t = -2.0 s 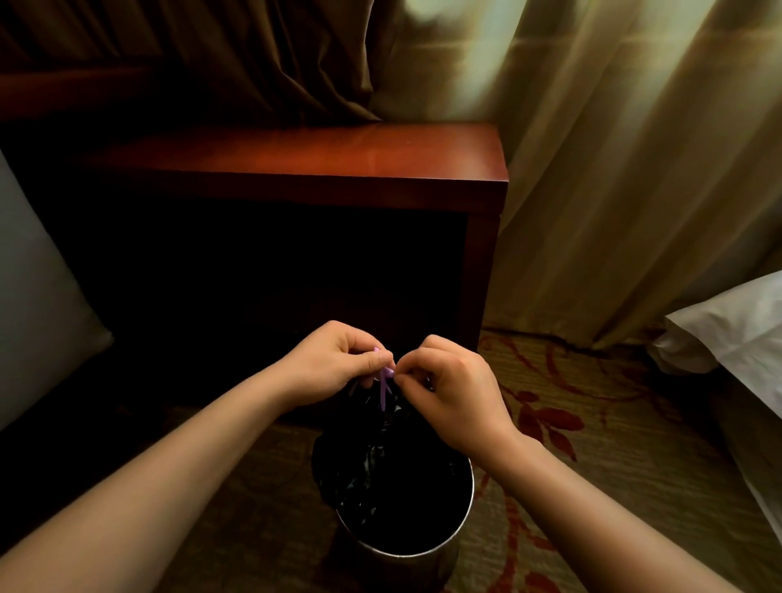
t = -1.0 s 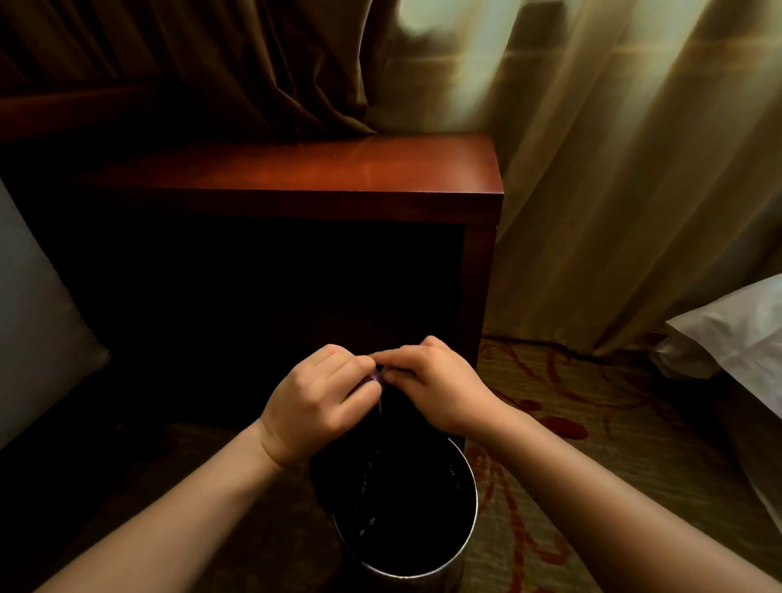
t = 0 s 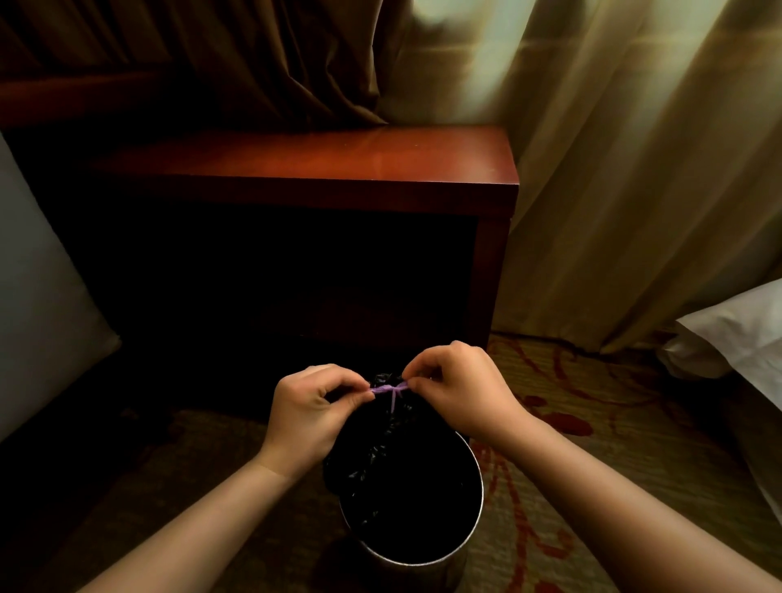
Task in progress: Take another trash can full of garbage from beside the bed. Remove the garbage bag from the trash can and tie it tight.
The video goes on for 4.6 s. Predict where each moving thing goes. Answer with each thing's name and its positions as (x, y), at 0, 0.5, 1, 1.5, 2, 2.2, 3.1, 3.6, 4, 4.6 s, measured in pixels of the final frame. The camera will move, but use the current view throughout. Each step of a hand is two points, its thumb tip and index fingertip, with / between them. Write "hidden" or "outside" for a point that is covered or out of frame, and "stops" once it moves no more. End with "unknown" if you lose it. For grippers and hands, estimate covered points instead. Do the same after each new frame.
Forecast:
filled black garbage bag with purple drawstring: (389, 459) (403, 474) (401, 481) (401, 484) (390, 425) (371, 381) (411, 311) (505, 78) outside hidden
left hand: (366, 394)/(366, 386) (335, 442)/(337, 441) (384, 486)/(360, 422) (370, 454)/(372, 447) (349, 373)/(355, 361) (325, 321)/(329, 310) (368, 317)/(367, 314) (422, 124)/(421, 87) outside unknown
right hand: (413, 374)/(401, 372) (465, 392)/(449, 399) (406, 453)/(419, 430) (406, 433)/(406, 421) (407, 353)/(404, 345) (399, 292)/(394, 288) (455, 219)/(455, 214) outside outside unknown

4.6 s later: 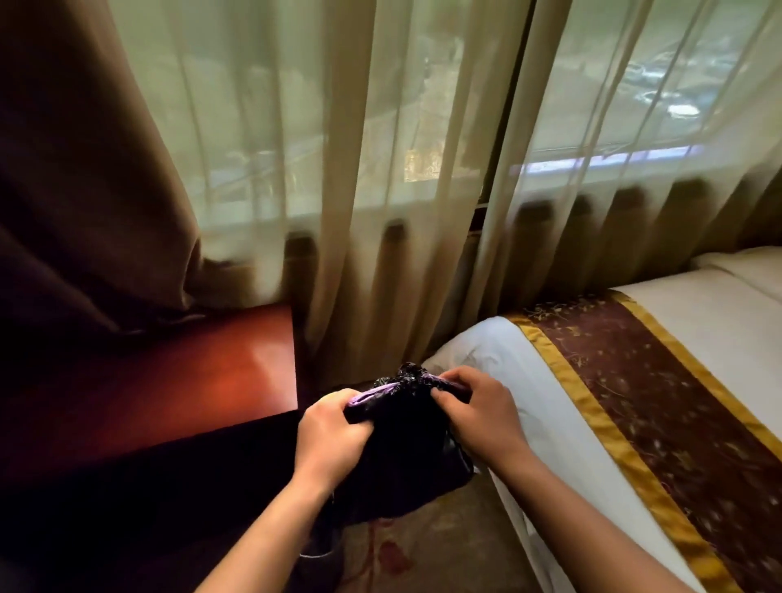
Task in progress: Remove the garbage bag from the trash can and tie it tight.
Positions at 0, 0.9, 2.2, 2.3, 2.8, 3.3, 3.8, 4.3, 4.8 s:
filled black garbage bag with purple drawstring: (401, 452) outside hidden hidden hidden hidden hidden hidden hidden
left hand: (365, 421)/(372, 412) (591, 568)/(610, 561) unknown
right hand: (433, 389)/(433, 385) outside unknown

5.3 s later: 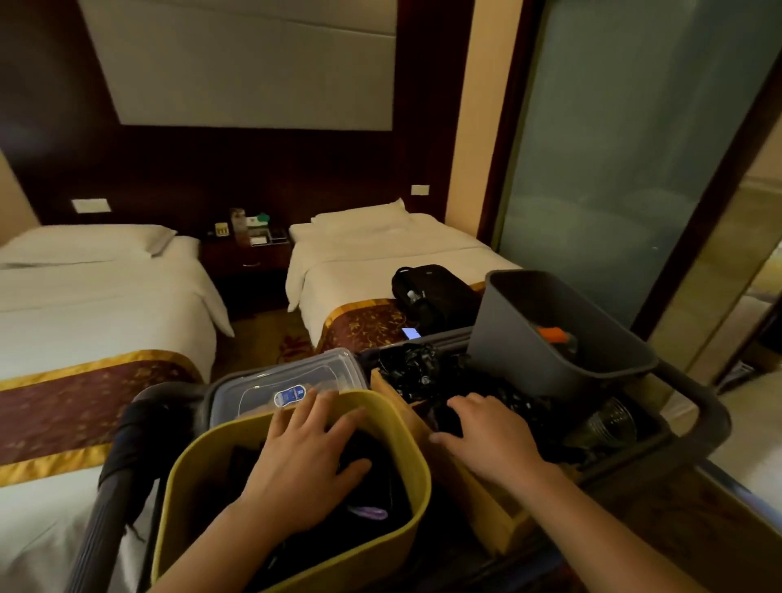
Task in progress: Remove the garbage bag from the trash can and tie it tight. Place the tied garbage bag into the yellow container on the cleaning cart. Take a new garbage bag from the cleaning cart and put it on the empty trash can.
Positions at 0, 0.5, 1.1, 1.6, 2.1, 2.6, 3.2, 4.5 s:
filled black garbage bag with purple drawstring: (360, 495) (346, 473) (333, 484) (329, 489) (296, 520) (296, 520) (296, 520) hidden
empty black garbage bag: (489, 410) (475, 400) (505, 356) (424, 330) (274, 278) (256, 431) outside hidden
left hand: (371, 459)/(369, 402) (380, 493)/(358, 431) (380, 510)/(354, 443) (358, 488)/(327, 414) (261, 420)/(150, 368) (93, 516)/(84, 504) outside unknown
right hand: (429, 430)/(446, 402) (483, 397)/(495, 409) (510, 272)/(508, 291) (404, 231)/(408, 238) (291, 123)/(291, 138) (323, 283)/(328, 290) outside outside

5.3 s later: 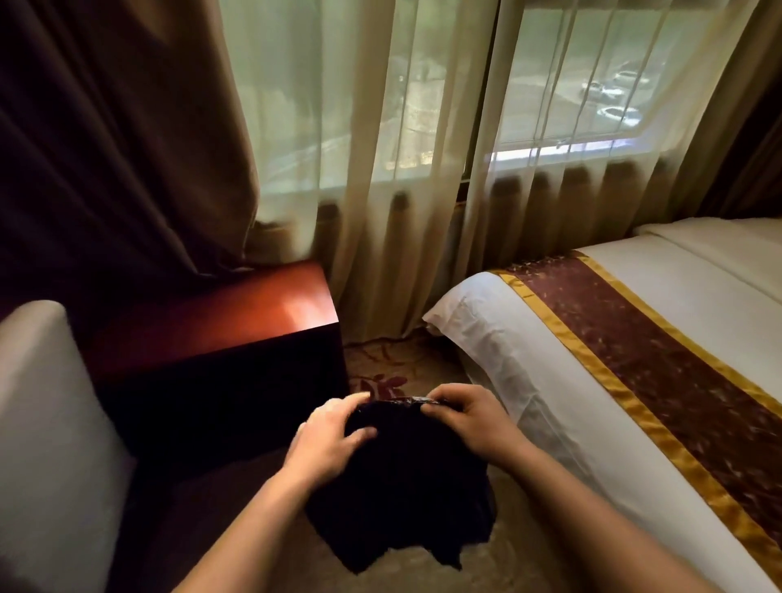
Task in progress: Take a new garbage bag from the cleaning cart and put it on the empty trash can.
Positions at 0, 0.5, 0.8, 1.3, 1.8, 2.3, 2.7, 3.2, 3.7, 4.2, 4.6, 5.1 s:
empty black garbage bag: (403, 483) (365, 395) (365, 396) (366, 394) (342, 397) (295, 425) (275, 453) (287, 467) (288, 467) (261, 485) (257, 485) (269, 480)
metal trash can rim ring: (344, 437) (344, 437) (344, 437) (344, 437) (344, 437) (344, 437) (344, 437) (337, 434) (342, 418) (336, 437) stops
left hand: (371, 433)/(365, 401) (315, 346)/(317, 356) (302, 373)/(304, 379) (307, 383)/(314, 395) (287, 388)/(295, 402) (236, 418)/(242, 421) (219, 454)/(225, 453) (236, 465)/(245, 467) (246, 460)/(245, 464) (204, 479)/(202, 486) (212, 473)/(219, 474) (228, 465)/(227, 465)
right hand: (421, 410)/(422, 415) (426, 389)/(421, 391) (427, 385)/(423, 382) (389, 358)/(398, 364) (360, 361)/(364, 367) (313, 389)/(328, 392) (286, 416)/(294, 421) (320, 435)/(323, 423) (326, 447)/(334, 447) (322, 466)/(326, 468) (324, 473)/(332, 470) (320, 441)/(315, 419)

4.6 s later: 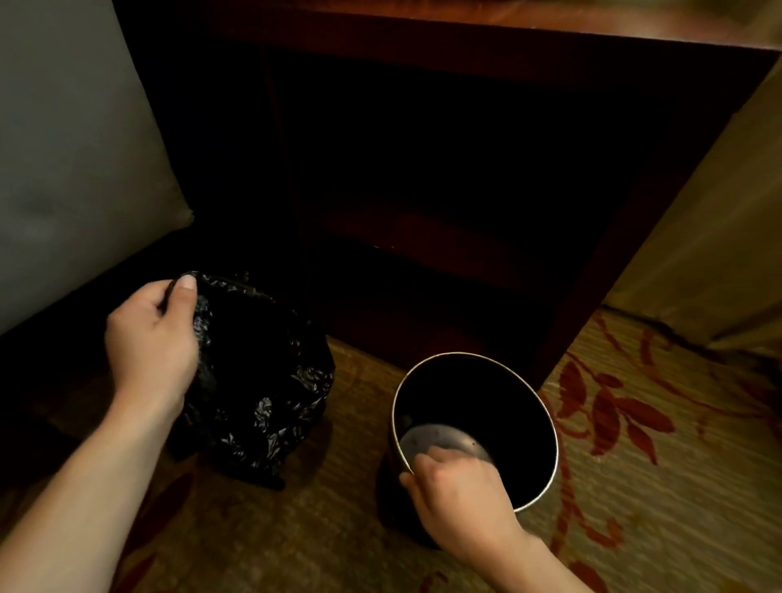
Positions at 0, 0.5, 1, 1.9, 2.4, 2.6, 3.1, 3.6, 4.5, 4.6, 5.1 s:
empty black garbage bag: (254, 377) (281, 389) (316, 404) (327, 394) (326, 395) (332, 395) (322, 366) (313, 286) (504, 385) (498, 402) (476, 412)
left hand: (177, 274)/(197, 291) (214, 281)/(226, 287) (265, 291)/(272, 286) (288, 292)/(293, 290) (300, 294)/(305, 287) (293, 292)/(300, 280) (257, 242)/(270, 246) (198, 117)/(225, 165) (359, 259)/(383, 283) (370, 278)/(378, 313) (372, 309)/(389, 336)
right hand: (401, 480)/(423, 488) (439, 400)/(459, 351) (430, 409)/(449, 357) (413, 424)/(426, 364) (389, 407)/(403, 350) (449, 421)/(470, 365) (435, 394)/(458, 346) (403, 308)/(411, 321) (632, 290)/(621, 305) (625, 311)/(615, 325) (610, 337)/(623, 306)

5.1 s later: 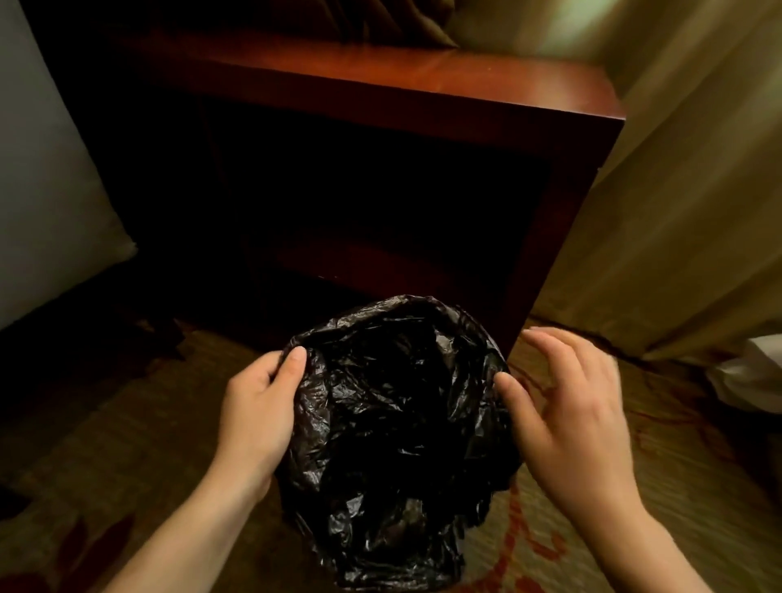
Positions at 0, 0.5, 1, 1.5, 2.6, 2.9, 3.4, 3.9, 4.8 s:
empty black garbage bag: (397, 440) (387, 456) (403, 465) (413, 473) (422, 469) (422, 474) (414, 475) (413, 463) (407, 453)
left hand: (296, 345)/(315, 370) (308, 372)/(321, 379) (337, 427)/(334, 381) (377, 508)/(347, 397) (392, 510)/(364, 404) (387, 518)/(361, 403) (383, 440)/(356, 377) (383, 421)/(386, 411) (363, 357)/(370, 357)
right hand: (505, 367)/(519, 337) (409, 474)/(382, 442) (427, 485)/(418, 479) (470, 548)/(445, 461) (393, 508)/(378, 456) (378, 496)/(380, 457) (445, 422)/(450, 379) (459, 407)/(454, 404) (456, 376)/(461, 394)

